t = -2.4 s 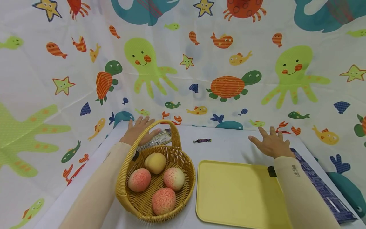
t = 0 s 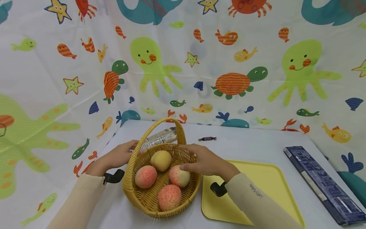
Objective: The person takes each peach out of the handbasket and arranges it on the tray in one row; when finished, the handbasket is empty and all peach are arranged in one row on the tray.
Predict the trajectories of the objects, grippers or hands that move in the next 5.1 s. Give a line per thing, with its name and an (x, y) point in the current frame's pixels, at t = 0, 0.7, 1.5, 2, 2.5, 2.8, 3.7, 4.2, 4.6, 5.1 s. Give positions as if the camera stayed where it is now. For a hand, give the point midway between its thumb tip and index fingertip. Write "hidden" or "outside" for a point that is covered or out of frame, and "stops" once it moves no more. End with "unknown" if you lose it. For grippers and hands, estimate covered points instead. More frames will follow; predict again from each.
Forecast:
pink speckled peach: (180, 176) (178, 175) (177, 171) (191, 158) (209, 157) (213, 162) (213, 170) (213, 172) stops
left hand: (140, 148) (137, 161) (135, 166) stops
right hand: (176, 157) (170, 174) (170, 172) (186, 155) (205, 154) (209, 158) (209, 166) (209, 168) (209, 170) (210, 171)

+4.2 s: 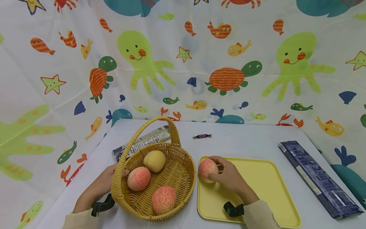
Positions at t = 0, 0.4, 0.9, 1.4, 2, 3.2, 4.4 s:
right hand: (204, 167) (204, 169) (205, 171) (204, 172) (204, 171) (204, 171) (204, 157)

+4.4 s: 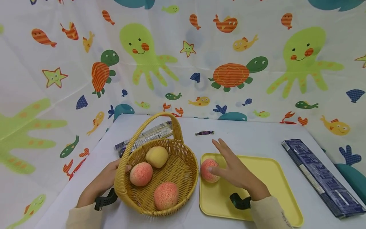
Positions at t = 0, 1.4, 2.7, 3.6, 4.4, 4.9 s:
large pink speckled peach: (166, 196) (166, 195) (167, 191) (201, 170) (231, 169) (236, 168)
right hand: (207, 154) (151, 189) (156, 192) (193, 169) (224, 166) (229, 164)

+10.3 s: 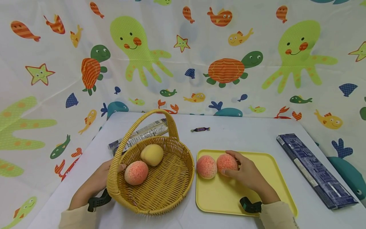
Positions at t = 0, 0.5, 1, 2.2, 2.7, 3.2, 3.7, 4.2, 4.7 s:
right hand: (221, 161) (221, 162) (221, 162) (222, 156) (209, 149) (173, 149) (154, 143) (151, 144) (147, 151)

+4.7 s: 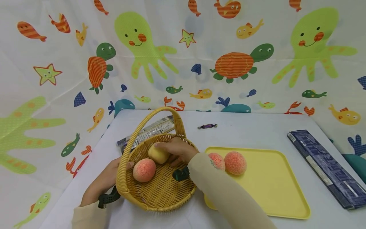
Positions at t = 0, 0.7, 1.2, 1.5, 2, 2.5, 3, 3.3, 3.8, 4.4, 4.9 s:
yellow peach with red blush: (159, 153) (159, 152) (161, 151) (167, 152) (187, 152) (214, 152) (241, 153) (251, 153) (256, 155) (256, 157) (256, 158)
right hand: (154, 149) (152, 152) (155, 151) (161, 151) (182, 149) (211, 148) (239, 148) (249, 148) (256, 150) (256, 153) (255, 155)

